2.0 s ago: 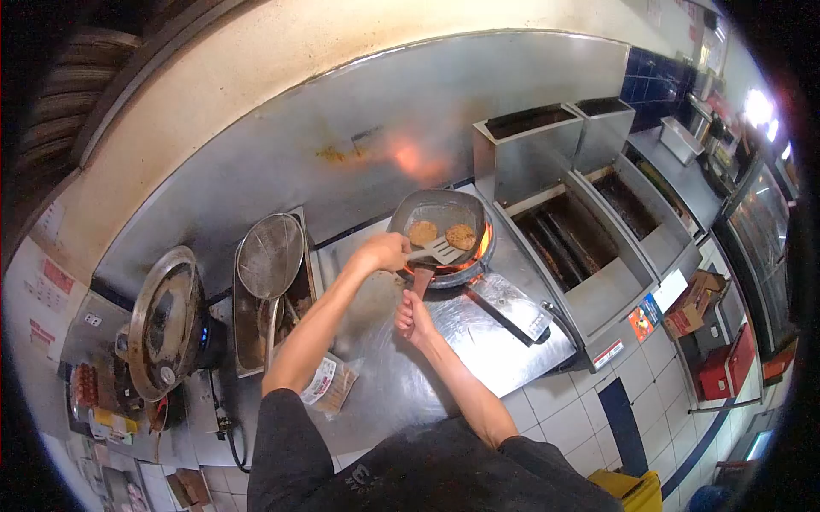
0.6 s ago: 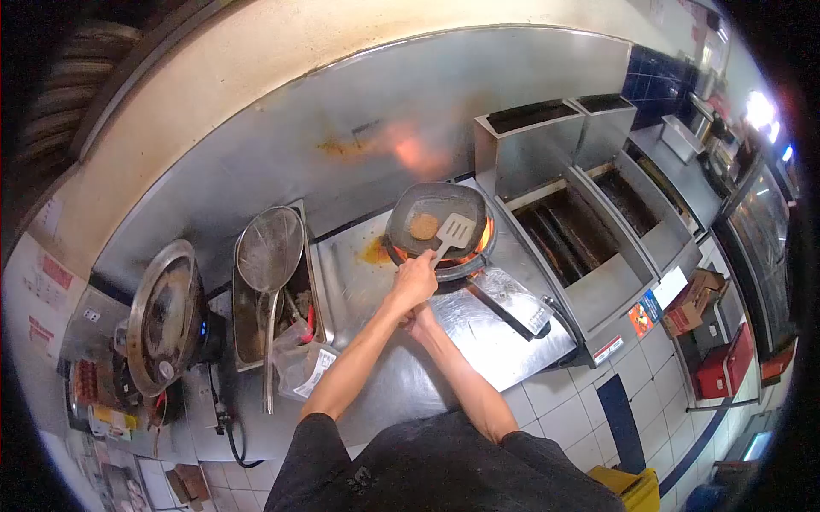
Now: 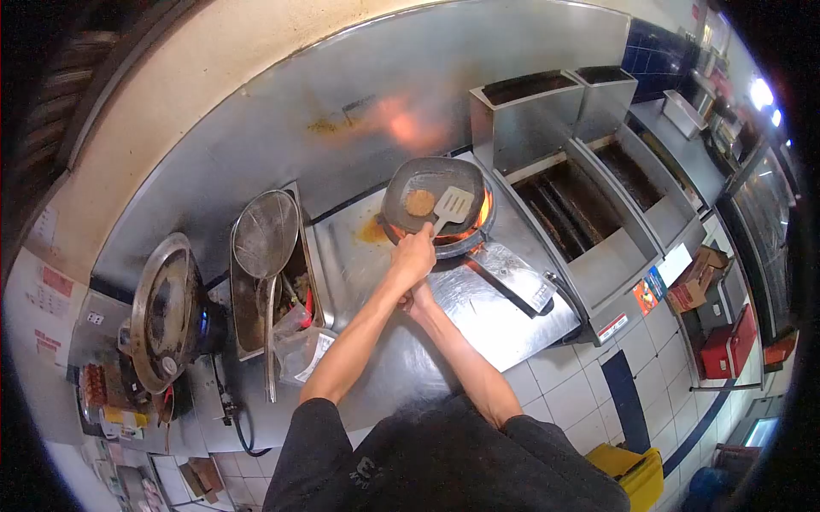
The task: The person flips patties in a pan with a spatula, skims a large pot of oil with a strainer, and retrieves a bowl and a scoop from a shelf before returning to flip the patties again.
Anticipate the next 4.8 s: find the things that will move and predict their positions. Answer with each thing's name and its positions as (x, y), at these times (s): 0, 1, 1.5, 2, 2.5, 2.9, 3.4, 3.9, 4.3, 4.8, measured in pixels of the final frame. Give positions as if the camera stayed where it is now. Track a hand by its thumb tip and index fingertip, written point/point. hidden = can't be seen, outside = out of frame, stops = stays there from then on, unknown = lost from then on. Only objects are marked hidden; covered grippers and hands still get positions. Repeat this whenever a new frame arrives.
gray slotted spatula: (442, 220) (446, 227) (445, 227) (415, 215) (398, 209) (401, 218) stops
left hand: (430, 238)/(429, 230) (427, 254)/(423, 241) (423, 252)/(421, 240) (395, 245)/(391, 236) (372, 227)/(373, 214) (382, 246)/(381, 234) (383, 246)/(382, 234) (386, 244)/(386, 230) (393, 245)/(390, 236) (394, 244)/(392, 235)
right hand: (401, 266)/(402, 275) (458, 294)/(445, 301) (555, 299)/(540, 311) (557, 297)/(545, 316) (440, 279)/(429, 291) (556, 308)/(545, 309) (552, 301)/(544, 303) (456, 300)/(447, 305) (410, 255)/(403, 269) (411, 255)/(405, 269)

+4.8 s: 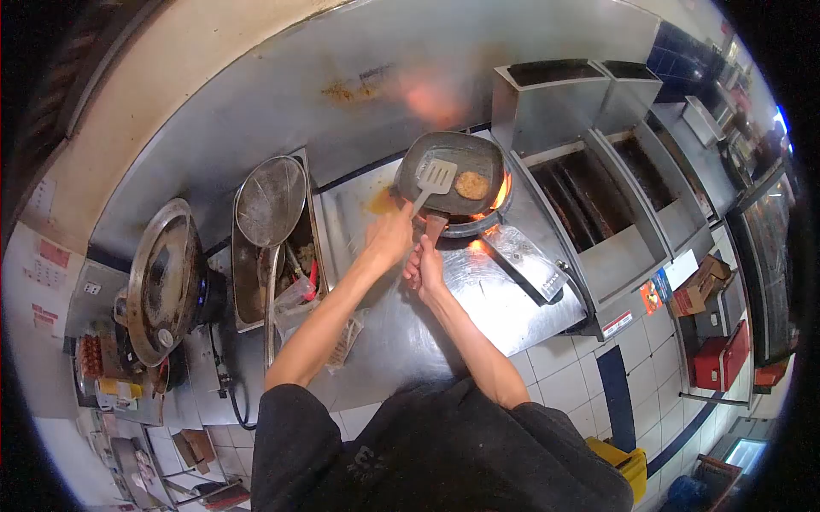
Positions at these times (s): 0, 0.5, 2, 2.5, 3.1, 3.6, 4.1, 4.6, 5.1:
gray slotted spatula: (424, 195) (426, 194) (457, 204) (385, 192) (434, 177) (398, 174) (428, 190) (417, 180) (445, 192)
round brown patty: (434, 177) (434, 177) (434, 177) (434, 177) (462, 155) (425, 161) (425, 164) (425, 168) (425, 173)
left hand: (409, 220)/(407, 209) (410, 222)/(408, 211) (437, 223)/(437, 215) (356, 199)/(361, 188) (421, 191)/(419, 180) (369, 204)/(376, 186) (408, 211)/(409, 201) (397, 201)/(401, 191) (422, 197)/(429, 189)

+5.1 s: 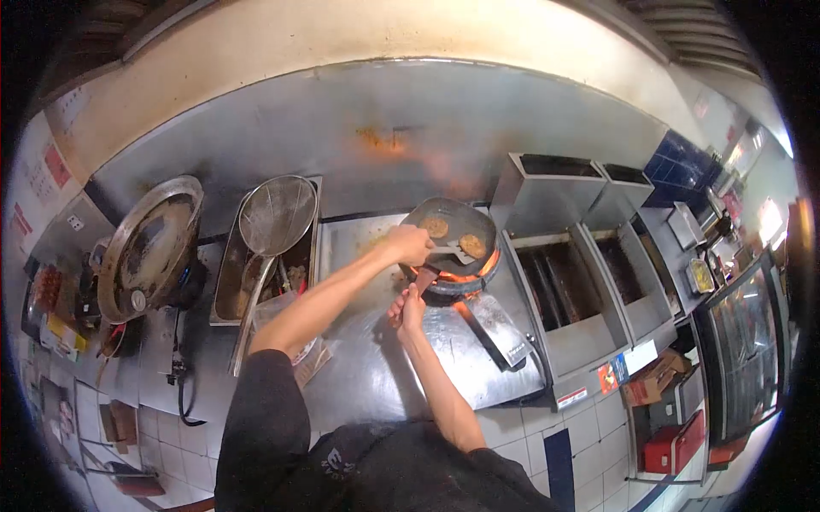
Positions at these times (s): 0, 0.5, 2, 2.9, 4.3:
gray slotted spatula: (445, 250) (435, 219) (454, 252) (419, 229) (422, 240)
round brown patty: (471, 244) (457, 217) hidden (465, 247) (465, 247)
left hand: (424, 248)/(431, 244) (401, 241)/(413, 224) (433, 260)/(433, 252) (402, 236)/(400, 233) (403, 256)/(401, 251)

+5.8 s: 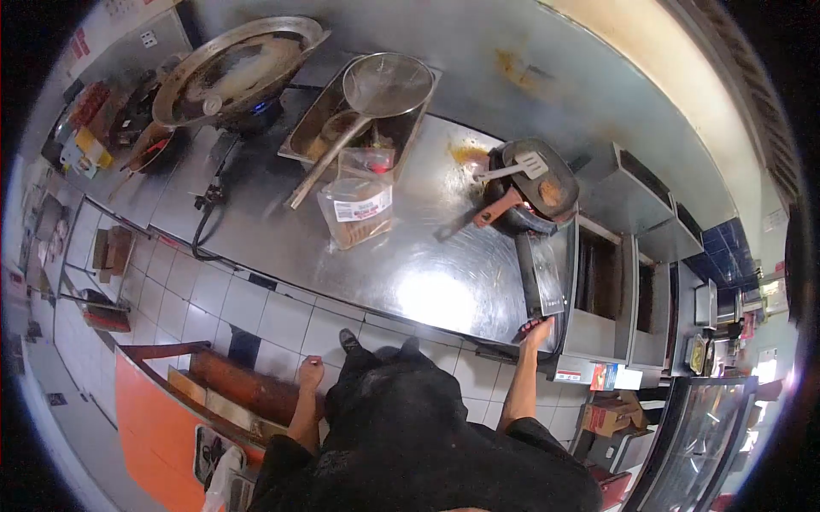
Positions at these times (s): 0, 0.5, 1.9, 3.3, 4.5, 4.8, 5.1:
large wire mesh strainer: (379, 97) (379, 97) (379, 97) (420, 63) (409, 67) stops
small fine-mesh skimmer: (340, 132) (340, 132) (340, 132) (332, 128) (181, 76) (205, 116) (232, 107)
left hand: (318, 358)/(318, 355) (315, 339)/(315, 338) (232, 223)/(236, 221) (257, 181)/(260, 194) (151, 103)/(152, 98) (159, 109)/(169, 102) (173, 105)/(189, 97)
right hand: (555, 314)/(539, 319) (554, 314)/(537, 318) (299, 174)/(281, 180) (306, 167)/(303, 182) (300, 165)/(298, 179) (307, 164)/(304, 178) (309, 164)/(305, 178)

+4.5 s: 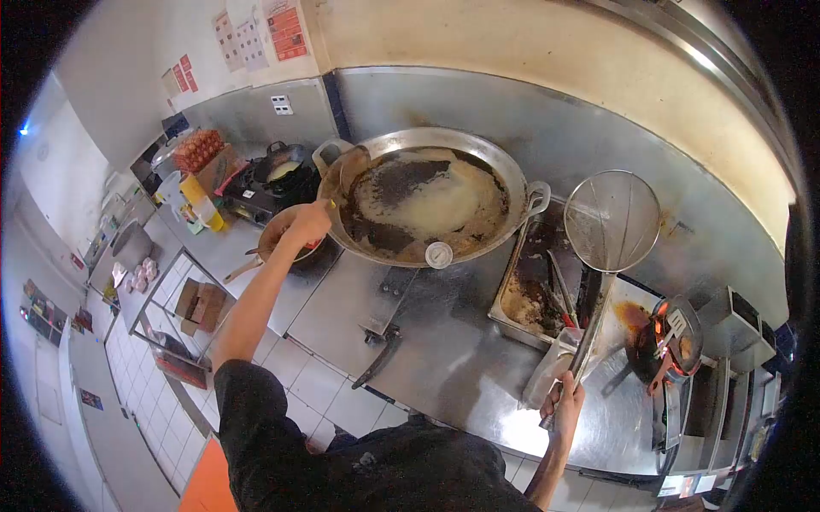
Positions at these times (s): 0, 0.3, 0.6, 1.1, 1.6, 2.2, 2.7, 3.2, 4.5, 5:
large wire mesh strainer: (611, 239) (614, 243) (609, 242) (605, 243) (602, 245) (592, 249) (597, 246) (615, 251) (597, 252) (596, 256)
small fine-mesh skimmer: (345, 174) (378, 234) (418, 236) (476, 202) (470, 176) (432, 116) (460, 174) (544, 257) (382, 139) (376, 206)
left hand: (325, 210)/(325, 202) (345, 227)/(353, 217) (379, 235)/(393, 227) (415, 222)/(429, 219) (421, 209)/(432, 203) (388, 181)/(396, 167) (415, 227)/(425, 218) (492, 330)/(500, 309) (343, 194)/(346, 184) (345, 227)/(353, 227)
right hand: (571, 369)/(560, 378) (573, 367)/(564, 377) (574, 366)/(564, 376) (570, 368)/(563, 381) (570, 372)/(561, 383) (565, 374)/(557, 386) (574, 375)/(564, 386) (589, 389)/(580, 395) (576, 374)/(566, 387) (571, 372)/(563, 384)

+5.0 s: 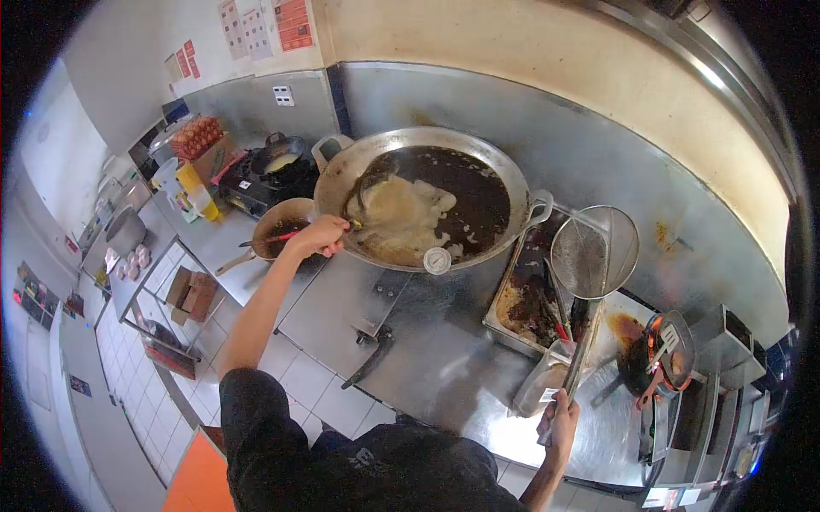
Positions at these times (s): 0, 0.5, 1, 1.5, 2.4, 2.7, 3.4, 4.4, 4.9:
large wire mesh strainer: (594, 268) (593, 267) (592, 269) (592, 271) (588, 276) (590, 272) (586, 271) (558, 260) (558, 260)
small fine-mesh skimmer: (374, 205) (429, 248) (484, 205) (469, 144) (456, 175) (498, 167) (545, 297) hidden hidden
red-tipped metal tongs: (556, 308) (556, 308) (556, 308) (556, 308) (556, 308) (556, 308) (556, 308) (556, 308) (544, 335)
left hand: (342, 227)/(350, 227) (386, 242)/(400, 244) (417, 230)/(430, 229) (409, 195)/(421, 189) (393, 222)/(397, 217) (425, 237)/(436, 230) (490, 354)/(496, 334) (447, 382)/(449, 376) (351, 423)/(355, 422)
right hand: (564, 385)/(555, 396) (567, 385)/(557, 394) (568, 388)/(559, 399) (568, 389)/(560, 400) (571, 397)/(562, 408) (576, 397)/(568, 408) (590, 388)/(582, 397) (555, 360)/(569, 337) (529, 377)/(538, 381)

